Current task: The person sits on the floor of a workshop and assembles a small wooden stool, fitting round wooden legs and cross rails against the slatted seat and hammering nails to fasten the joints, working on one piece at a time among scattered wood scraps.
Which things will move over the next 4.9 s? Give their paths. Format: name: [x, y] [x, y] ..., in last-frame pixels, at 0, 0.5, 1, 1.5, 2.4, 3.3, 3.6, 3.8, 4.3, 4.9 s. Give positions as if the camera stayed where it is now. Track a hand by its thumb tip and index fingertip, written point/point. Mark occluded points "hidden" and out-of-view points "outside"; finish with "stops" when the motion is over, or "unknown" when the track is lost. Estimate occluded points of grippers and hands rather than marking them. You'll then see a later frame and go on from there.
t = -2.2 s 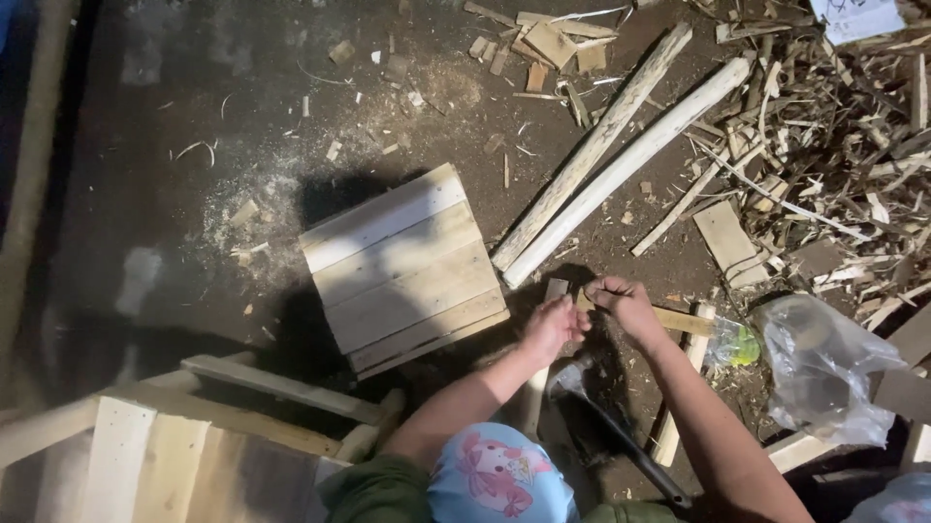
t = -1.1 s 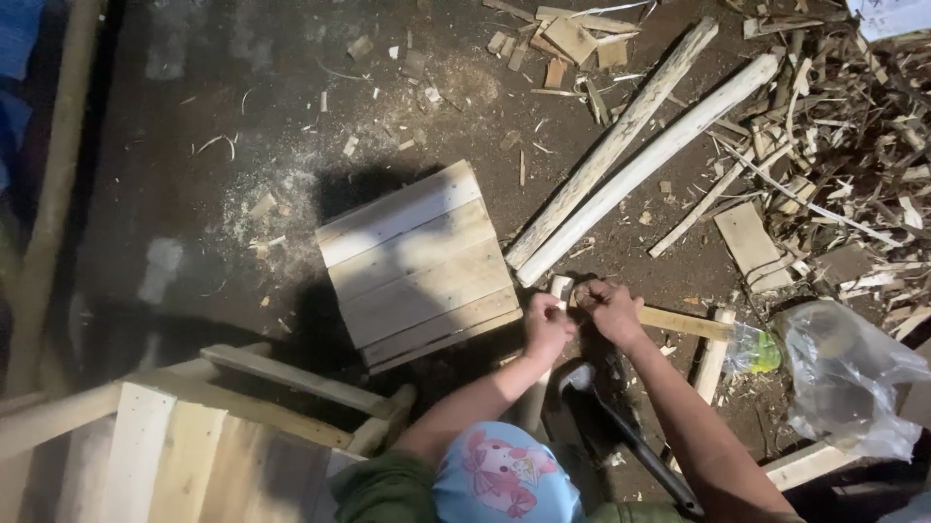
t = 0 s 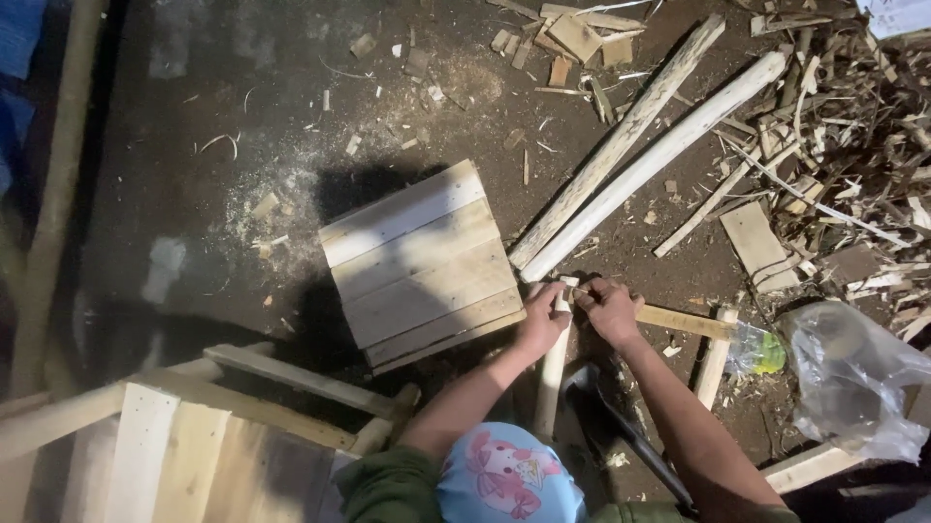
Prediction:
claw hammer with black handle: [627, 430] [627, 430] [627, 430] [627, 430] [619, 420] [622, 354] [633, 350] [631, 350] [619, 350] [617, 352]
left hand: [570, 315]/[567, 287] [574, 319]/[565, 281] [574, 317]/[566, 280] [567, 293]/[568, 286] [565, 294]/[568, 286] [564, 294]/[564, 291] [568, 303]/[564, 290] [572, 311]/[567, 286] stops
right hand: [577, 297]/[582, 296] [579, 297]/[581, 295] [581, 295]/[580, 294] [581, 293]/[580, 292] [608, 424]/[621, 396] [605, 332]/[605, 346] [621, 338]/[617, 350] [624, 339]/[618, 354] [608, 336]/[606, 353] [605, 340]/[604, 354]

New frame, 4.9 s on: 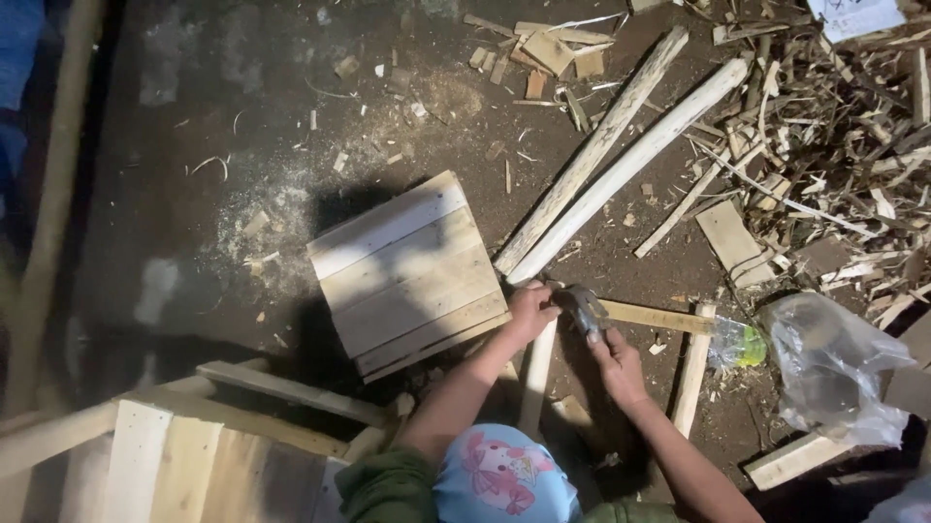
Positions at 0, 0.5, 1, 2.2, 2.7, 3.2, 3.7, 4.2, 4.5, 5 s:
claw hammer with black handle: [605, 349] [605, 347] [623, 349] [621, 424] [607, 433] [613, 441] stops
pale round wooden leg: [540, 363] [539, 363] [539, 362] [539, 356] [539, 351] [542, 349] [543, 352] [542, 352] [547, 350] [618, 346]
flat wooden cross rail: [634, 314] [636, 314] [635, 313] [636, 307] [633, 303] [631, 303] [627, 271] [628, 268] [630, 272] [637, 281]
tan round wooden leg: [691, 379] [691, 379] [691, 379] [691, 379] [691, 379] [694, 368] [707, 305] [721, 313] stops
left hand: [561, 312]/[552, 306] [560, 312]/[547, 310] [559, 312]/[545, 308] [564, 293]/[565, 284] [565, 289]/[562, 289] [558, 281]/[559, 289] [555, 281]/[554, 284] [555, 285]/[554, 282] [556, 286]/[555, 287] [565, 304]/[567, 299]
right hand: [594, 337]/[594, 352] [596, 340]/[596, 353] [608, 340]/[604, 353] [617, 433]/[630, 419] [602, 453]/[617, 437] [671, 453]/[698, 421] [715, 382]/[727, 353] [536, 426]/[551, 390] [557, 419]/[562, 406] [677, 403]/[686, 402]

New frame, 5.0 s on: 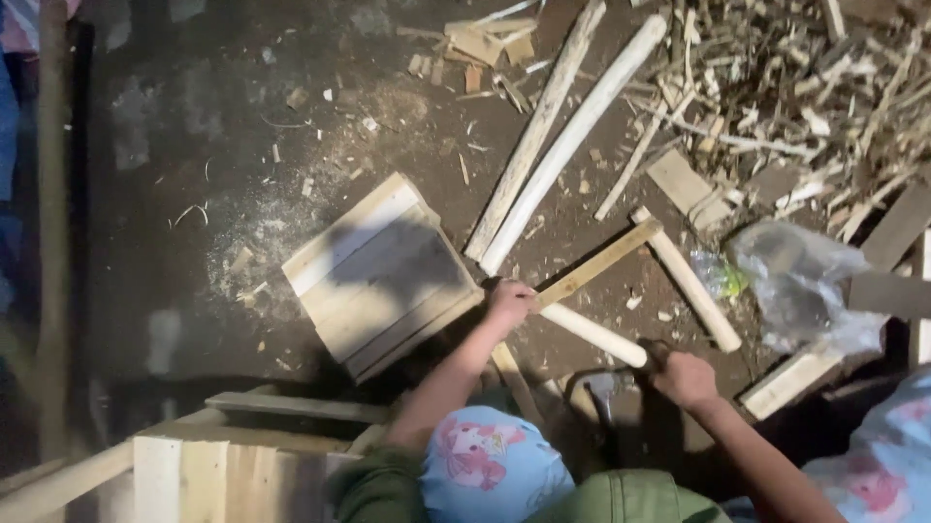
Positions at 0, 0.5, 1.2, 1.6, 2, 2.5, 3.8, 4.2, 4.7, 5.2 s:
pale round wooden leg: [589, 331] [613, 348] [616, 356] [608, 363] [612, 345] [613, 342] [596, 366] [609, 380] stops
flat wooden cross rail: [595, 266] [605, 294] [601, 284] [599, 302] [591, 288] [591, 286] [592, 290] [596, 298] stops
left hand: [533, 300]/[534, 296] [560, 332]/[555, 308] [539, 315]/[537, 304] [539, 341]/[543, 329] [544, 323]/[546, 314] [541, 330]/[543, 324] [530, 330]/[529, 331] [537, 329]/[537, 333] [547, 341]/[543, 341] [535, 351]/[532, 332]
right hand: [654, 376]/[663, 374] [662, 422]/[675, 393] [675, 428]/[690, 388] [668, 414]/[676, 382] [663, 400]/[671, 390] [666, 405]/[661, 372] [642, 415]/[645, 381] [569, 352]/[566, 347] [560, 340]/[563, 343] [564, 338]/[570, 341]

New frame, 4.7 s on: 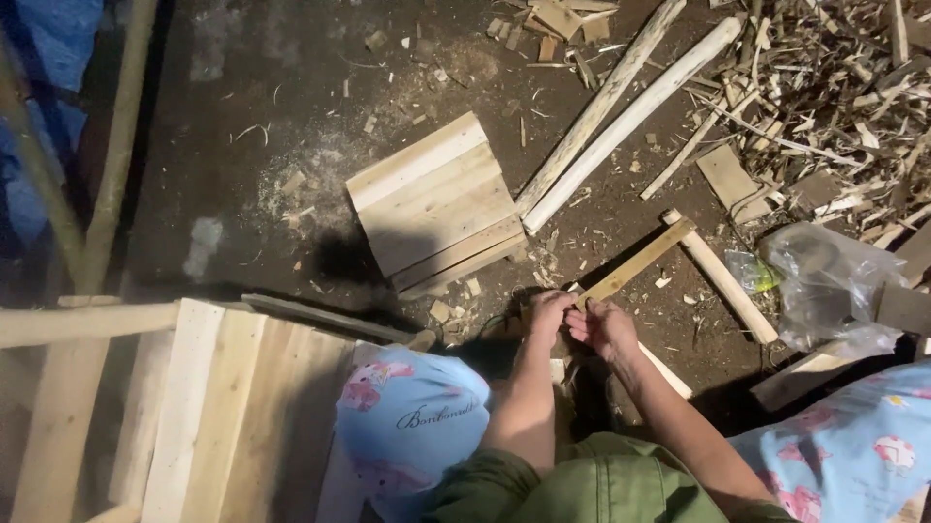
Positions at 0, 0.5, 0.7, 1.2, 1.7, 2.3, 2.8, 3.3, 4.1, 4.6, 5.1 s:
pale round wooden leg: [633, 347] [629, 345] [632, 345] [613, 355] [613, 354] [615, 354] [619, 353] [621, 350] [626, 356] [639, 348] [640, 349]
flat wooden cross rail: [633, 266] [637, 262] [641, 262] [643, 263] [644, 265] [644, 266] [648, 264] stops
right hand: [590, 297]/[592, 303] [594, 298]/[599, 301] [597, 303]/[599, 307] [593, 297]/[596, 307] [597, 299]/[600, 309] [598, 302]/[600, 310] [600, 302]/[603, 309] [603, 303]/[606, 307] [601, 303]/[605, 309] [614, 332]/[621, 326] [613, 335]/[623, 324]

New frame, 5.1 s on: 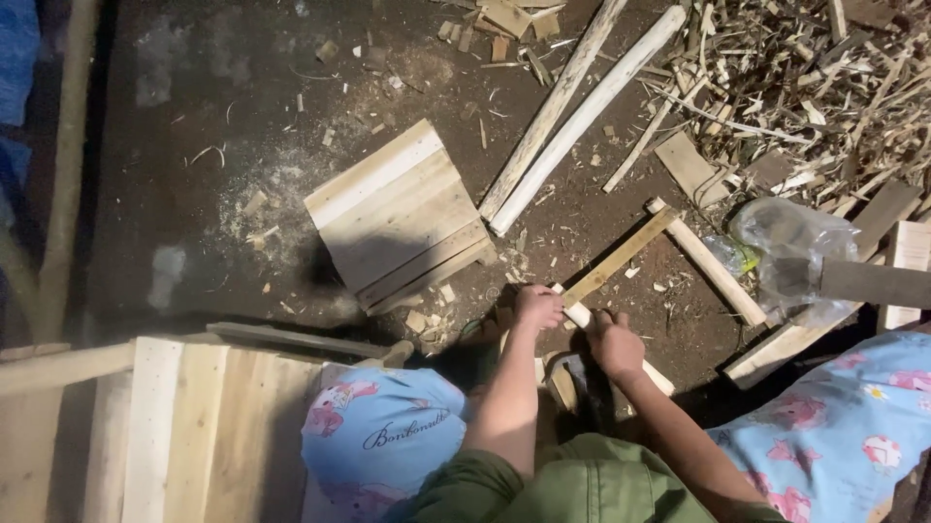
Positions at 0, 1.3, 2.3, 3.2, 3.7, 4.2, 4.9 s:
right hand: [587, 329]/[596, 317] [565, 319]/[578, 283] [563, 315]/[577, 284] [567, 313]/[576, 286] [568, 309]/[577, 284] [570, 309]/[578, 282] [576, 392]/[600, 370]

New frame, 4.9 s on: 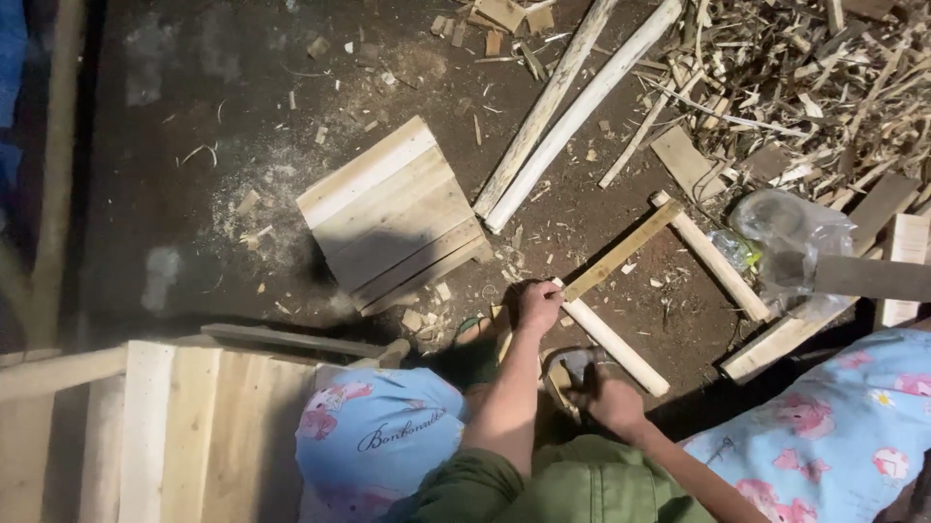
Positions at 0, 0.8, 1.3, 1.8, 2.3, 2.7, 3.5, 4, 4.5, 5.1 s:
claw hammer with black handle: [586, 386] [597, 390] [614, 343] [623, 341] [616, 339] [627, 344] [630, 359] [631, 360] [630, 381] [646, 375]
left hand: [558, 298]/[559, 293] [556, 296]/[558, 292] [553, 295]/[557, 290] [560, 294]/[562, 296] [559, 289]/[560, 294] [558, 290]/[559, 292] [558, 290]/[565, 292] [556, 289]/[561, 291] [590, 288]/[570, 278] [589, 290]/[574, 277]
right hand: [575, 391]/[599, 369] [593, 404]/[596, 379] [607, 326]/[605, 338] [612, 319]/[611, 336] [602, 324]/[604, 333] [613, 324]/[616, 335] [616, 343]/[623, 354] [613, 345]/[623, 355] [584, 370]/[587, 353] [582, 362]/[589, 348]

